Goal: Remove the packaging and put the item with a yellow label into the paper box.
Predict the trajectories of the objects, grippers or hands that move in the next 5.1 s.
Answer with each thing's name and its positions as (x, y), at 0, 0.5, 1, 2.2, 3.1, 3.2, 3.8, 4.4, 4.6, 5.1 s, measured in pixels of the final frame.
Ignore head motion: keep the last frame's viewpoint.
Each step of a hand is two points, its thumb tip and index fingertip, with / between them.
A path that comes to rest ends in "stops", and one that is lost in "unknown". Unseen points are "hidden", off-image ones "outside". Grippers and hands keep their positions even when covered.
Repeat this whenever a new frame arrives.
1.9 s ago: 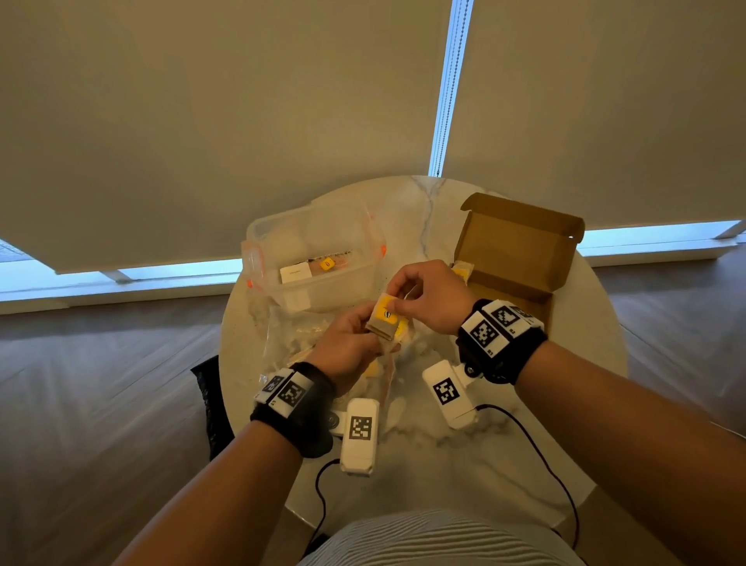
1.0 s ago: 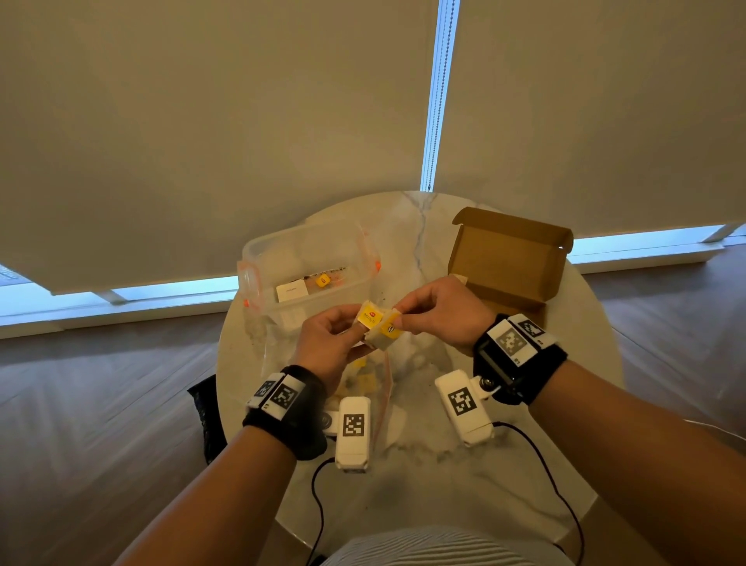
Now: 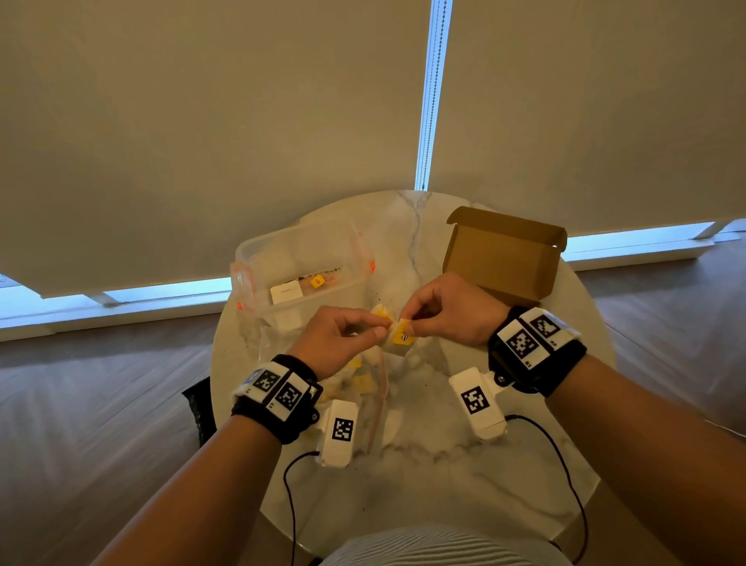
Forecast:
tea bag with yellow label: (401, 335) (393, 332) (475, 281) (442, 312) stops
tea bag with yellow label: (380, 313) (370, 312) (363, 308) (354, 307) hidden hidden (348, 319) (382, 337) stops
tea bag with yellow label: hidden hidden hidden hidden hidden hidden (402, 353) (395, 321) (392, 329) (391, 323)
clear zip bag of tea bags: (340, 380) (340, 380) (340, 380) (340, 380) (311, 371) (305, 372) (310, 374) stops
left hand: (385, 329)/(391, 321) (376, 328)/(383, 320) (365, 319)/(372, 316) (356, 320)/(363, 316) (371, 372)/(356, 320) (369, 372)/(353, 321) (371, 357)/(359, 323) (382, 341)/(382, 335) (384, 342)/(384, 335) (401, 344)/(382, 307)
right hand: (403, 329)/(398, 323) (398, 320)/(394, 312) (482, 274)/(480, 268) (438, 308)/(458, 314) (384, 381)/(383, 374) (381, 381)/(383, 372) (418, 353)/(410, 350) (401, 314)/(399, 307) (391, 323)/(384, 317) (396, 326)/(392, 307)

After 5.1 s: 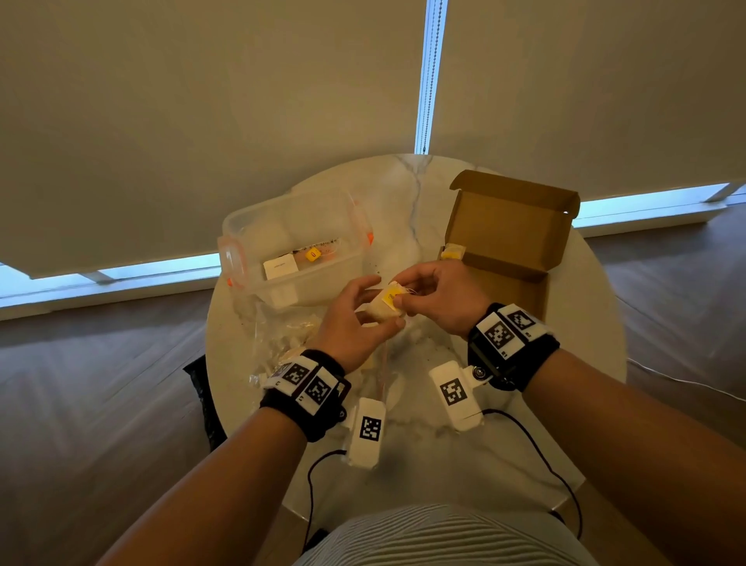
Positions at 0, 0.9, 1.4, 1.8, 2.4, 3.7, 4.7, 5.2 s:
tea bag with yellow label: (380, 309) (369, 321) (361, 315) (363, 313) (363, 314) (363, 313) hidden hidden
tea bag with yellow label: (392, 298) (478, 277) (470, 260) stops
left hand: (402, 320)/(382, 281) (388, 323)/(390, 309) (379, 315)/(381, 304) (379, 315)/(381, 303) (380, 315)/(385, 306) (379, 314)/(383, 304) (363, 360)/(362, 352) (345, 349)/(351, 342)
right hand: (397, 301)/(393, 281) (481, 275)/(478, 271) (476, 253)/(473, 252) (479, 249)/(476, 250) (479, 258)/(481, 253) (487, 254)/(493, 256) (428, 328)/(425, 332) (355, 399)/(348, 343)

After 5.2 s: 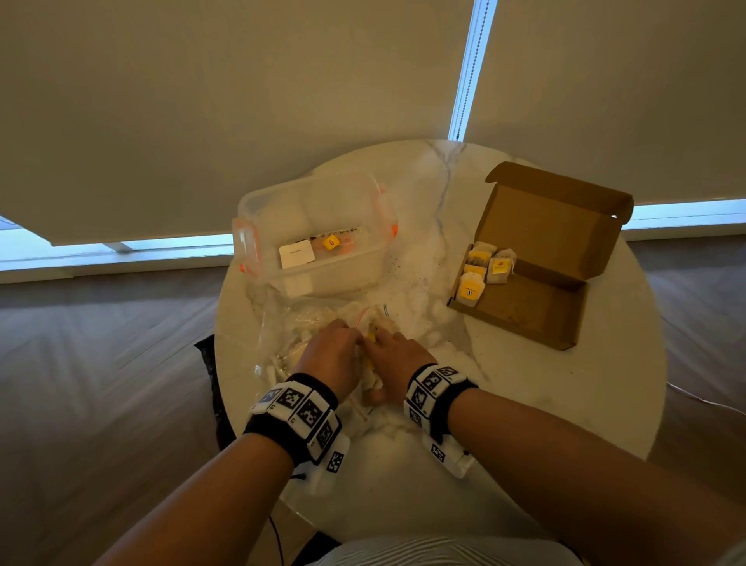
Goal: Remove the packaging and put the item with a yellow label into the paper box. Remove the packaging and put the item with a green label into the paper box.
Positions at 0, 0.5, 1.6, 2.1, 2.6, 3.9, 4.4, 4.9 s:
bunch of tea bags: hidden hidden (433, 311) (436, 283) (433, 268) (416, 294) (405, 294) (402, 292)
left hand: (359, 349)/(366, 341) (357, 354)/(364, 348) (425, 353)/(417, 298) (427, 350)/(418, 301) (421, 333)/(421, 308) (434, 296)/(434, 276) (427, 298)/(430, 273) (420, 294)/(425, 278)
right hand: (366, 401)/(362, 340) (373, 366)/(367, 360) (435, 320)/(422, 305) (432, 292)/(416, 266) (429, 275)/(411, 250) (427, 308)/(418, 246) (430, 272)/(428, 251) (433, 270)/(419, 265)

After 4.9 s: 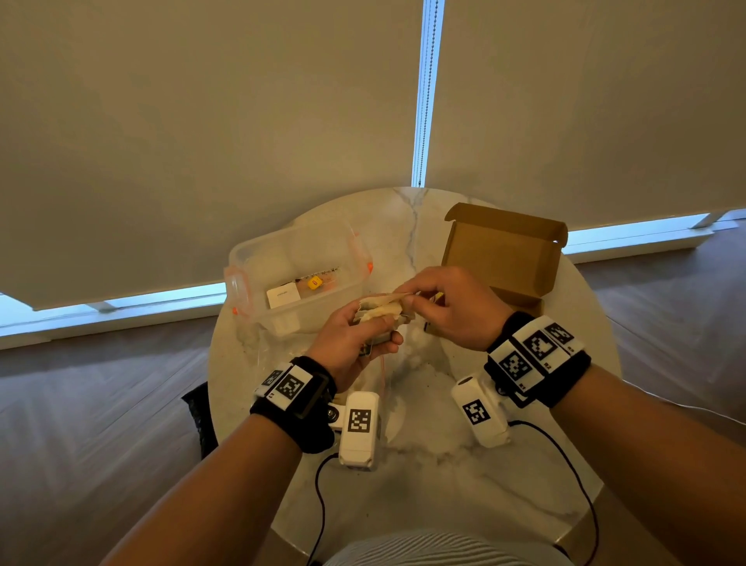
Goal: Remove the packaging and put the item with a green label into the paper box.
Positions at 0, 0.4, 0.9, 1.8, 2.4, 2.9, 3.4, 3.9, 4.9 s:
bunch of tea bags: (379, 317) (378, 316) (376, 318) (368, 316) (366, 314) (365, 313) (353, 308) (355, 311) (374, 291)
tea bag with yellow label: (396, 300) (411, 272) (423, 282) (382, 313) (397, 305) (408, 305) (428, 302) (441, 305) (412, 302)
plain whitish tea bag: hidden hidden hidden hidden hidden hidden (413, 314) (425, 307) (419, 288)
left hand: (394, 317)/(397, 304) (392, 320)/(396, 299) (382, 297)/(395, 298) (361, 280)/(389, 287) (362, 283)/(382, 288) (381, 290)/(384, 290) (368, 291)/(366, 289) (373, 303)/(372, 297) (412, 303)/(402, 288)
right hand: (402, 295)/(390, 293) (426, 261)/(412, 271) (424, 279)/(421, 264) (391, 305)/(388, 299) (407, 293)/(400, 281) (414, 293)/(405, 286) (431, 289)/(419, 283) (445, 293)/(439, 288) (414, 299)/(414, 283)

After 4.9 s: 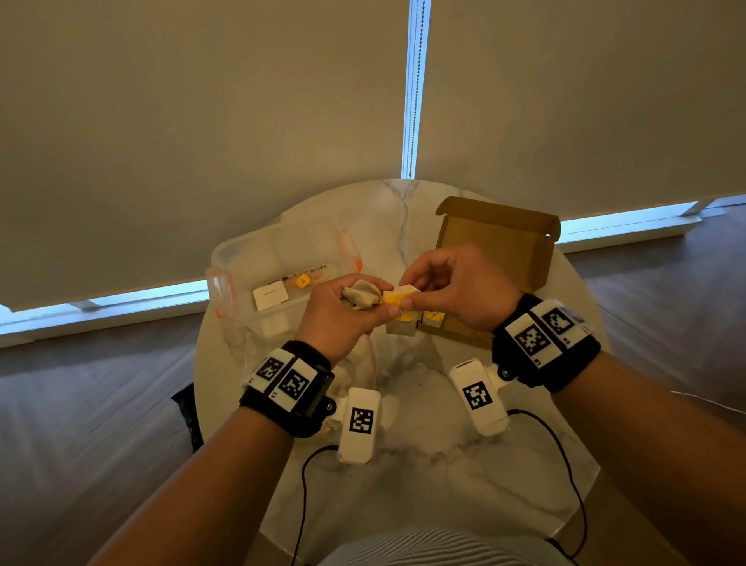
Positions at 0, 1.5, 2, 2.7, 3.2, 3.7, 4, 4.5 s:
bunch of tea bags: (360, 295) (330, 294) (353, 295) (362, 291) (362, 273) (365, 269) (366, 270) (368, 300)
tea bag with yellow label: (400, 306) (370, 297) (373, 285) hidden hidden hidden hidden (398, 292)
plain whitish tea bag: (407, 292) (411, 294) (402, 293) (389, 298) (394, 276) (397, 274) (398, 275) (403, 310)
left hand: (400, 307)/(389, 292) (361, 293)/(353, 290) (377, 292)/(373, 280) (379, 289)/(381, 276) (378, 270)/(379, 255) (376, 268)/(381, 250) (376, 272)/(385, 258) (388, 299)/(391, 291)
right hand: (401, 304)/(401, 286) (419, 273)/(419, 269) (405, 268)/(404, 269) (393, 286)/(390, 281) (397, 318)/(393, 316) (396, 354)/(382, 348) (398, 357)/(393, 353) (423, 283)/(413, 278)

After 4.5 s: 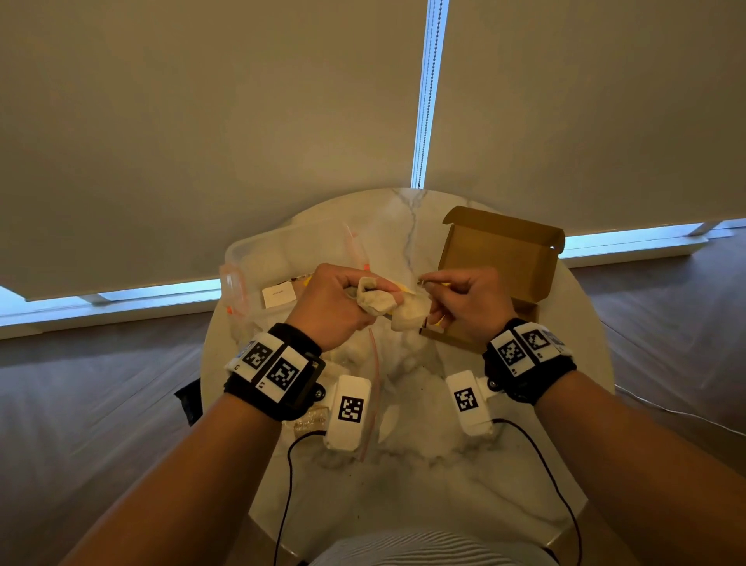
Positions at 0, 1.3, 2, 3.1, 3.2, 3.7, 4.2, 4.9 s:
bunch of tea bags: (377, 299) (372, 290) (360, 294) (361, 301) (360, 303) (360, 305) (360, 306) (357, 316)
tea bag with yellow label: (406, 292) (399, 296) (397, 302) (469, 285) (466, 292) (463, 292) (461, 295) (457, 298)
plain whitish tea bag: (409, 312) (401, 310) (379, 312) (413, 368) stops
left hand: (396, 298)/(399, 291) (385, 295)/(392, 283) (390, 302)/(387, 274) (384, 297)/(385, 296) (381, 300)/(383, 298) (380, 305)/(381, 303) (380, 303)/(381, 301) (345, 295)/(371, 295)
right hand: (429, 286)/(420, 281) (412, 290)/(410, 287) (407, 292)/(403, 284) (482, 285)/(481, 282) (477, 297)/(475, 293) (472, 298)/(476, 304) (476, 298)/(480, 301) (422, 366)/(422, 367)

